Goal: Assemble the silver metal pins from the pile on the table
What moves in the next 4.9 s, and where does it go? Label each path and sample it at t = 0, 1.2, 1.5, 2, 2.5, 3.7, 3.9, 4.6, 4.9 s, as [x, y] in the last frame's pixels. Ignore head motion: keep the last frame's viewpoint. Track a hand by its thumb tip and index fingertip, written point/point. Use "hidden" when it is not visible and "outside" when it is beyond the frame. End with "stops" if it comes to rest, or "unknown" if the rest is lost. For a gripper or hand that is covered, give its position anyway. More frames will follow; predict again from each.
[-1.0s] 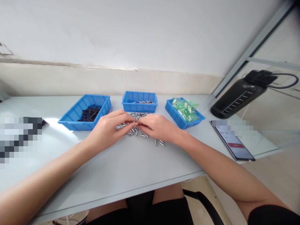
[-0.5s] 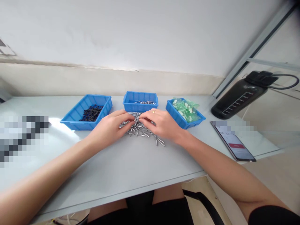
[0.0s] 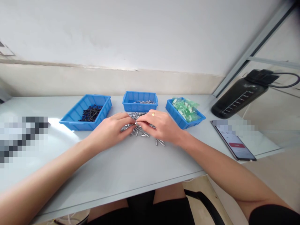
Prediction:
silver metal pin: [135, 123] [137, 120] [137, 119] [137, 122] [136, 120] [135, 115] [136, 116] hidden hidden
left hand: [134, 127]/[136, 127] [133, 123]/[136, 122] [133, 123]/[135, 122] [135, 125]/[136, 121] [134, 124]/[136, 122] [132, 117]/[132, 118] [133, 118]/[133, 120] [134, 127]/[136, 126] [136, 134]/[137, 133]
right hand: [141, 124]/[138, 125] [140, 124]/[137, 124] [140, 124]/[139, 124] [140, 124]/[139, 123] [138, 129]/[136, 119] [142, 124]/[141, 125] [141, 126]/[142, 126] [145, 116]/[145, 98] [143, 120]/[140, 119]

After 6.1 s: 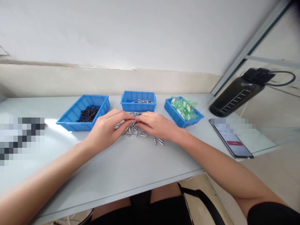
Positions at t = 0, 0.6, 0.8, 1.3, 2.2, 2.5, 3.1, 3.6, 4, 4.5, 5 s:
right hand: [137, 126]/[135, 126] [142, 119]/[141, 121] [142, 119]/[140, 120] [140, 120]/[138, 120] [140, 122]/[139, 122] [139, 125]/[136, 125] [141, 121]/[138, 121] [138, 127]/[139, 130] [139, 124]/[136, 121] [138, 126]/[139, 129] [138, 123]/[136, 121]

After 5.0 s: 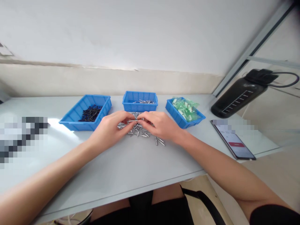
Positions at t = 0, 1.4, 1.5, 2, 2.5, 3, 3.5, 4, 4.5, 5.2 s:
left hand: [134, 122]/[134, 121] [134, 122]/[136, 118] [135, 123]/[136, 120] [135, 122]/[136, 120] [136, 124]/[137, 124] [137, 127]/[138, 128] [138, 127]/[138, 129] [135, 121]/[136, 120] [134, 122]/[134, 121] [133, 122]/[133, 120]

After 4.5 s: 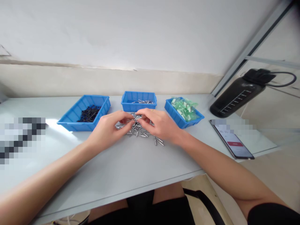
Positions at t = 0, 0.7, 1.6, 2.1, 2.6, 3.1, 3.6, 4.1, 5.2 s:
silver metal pin: [135, 117] [134, 118] [136, 113] [144, 111] hidden hidden hidden hidden hidden
left hand: [133, 123]/[133, 122] [133, 122]/[132, 120] [131, 117]/[131, 117] [133, 125]/[133, 124] [129, 129]/[129, 127] [131, 124]/[132, 124] [132, 122]/[132, 121] [134, 123]/[136, 122] [135, 125]/[136, 125]
right hand: [140, 121]/[136, 116] [140, 122]/[136, 120] [142, 119]/[137, 115] [144, 110]/[144, 114] [143, 119]/[139, 113] [139, 125]/[135, 121] [142, 118]/[141, 120] [140, 126]/[139, 129] [141, 122]/[137, 122]

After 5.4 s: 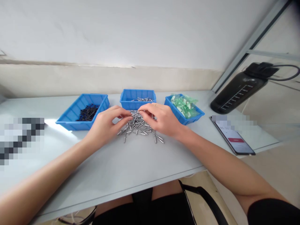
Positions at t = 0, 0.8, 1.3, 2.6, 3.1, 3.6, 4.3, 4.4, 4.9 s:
silver metal pin: [135, 114] [135, 120] [135, 120] [133, 117] [135, 118] [134, 120] [135, 118] [135, 121] [134, 118]
left hand: [131, 119]/[131, 120] [132, 121]/[132, 121] [134, 125]/[134, 125] [131, 119]/[130, 119] [133, 123]/[134, 123] [132, 122]/[134, 123] [132, 121]/[133, 120] stops
right hand: [142, 115]/[138, 116] [140, 122]/[139, 125] [140, 121]/[137, 122] [140, 121]/[140, 122] [140, 120]/[138, 120] [138, 120]/[136, 120] [138, 122]/[135, 122] [137, 123]/[135, 124] [138, 121]/[134, 120]

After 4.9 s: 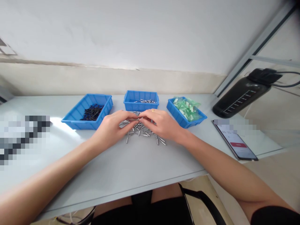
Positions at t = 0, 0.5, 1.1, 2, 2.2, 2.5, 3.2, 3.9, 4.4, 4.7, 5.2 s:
silver metal pin: hidden hidden hidden hidden hidden [137, 123] [138, 120] [137, 116] [138, 120] [139, 124] [138, 119]
left hand: [136, 123]/[137, 120] [134, 118]/[136, 116] [135, 125]/[135, 124] [133, 126]/[131, 129] [133, 126]/[131, 129] [135, 126]/[132, 127] [134, 122]/[135, 122] [132, 119]/[133, 121] [136, 126]/[137, 127] [139, 127]/[139, 127] [137, 121]/[138, 120]
right hand: [142, 122]/[138, 121] [146, 122]/[143, 122] [151, 116]/[143, 105] [143, 125]/[138, 123] [143, 126]/[138, 125] [141, 126]/[137, 124] [142, 123]/[140, 126] [144, 119]/[141, 121] [143, 122]/[138, 121] stops

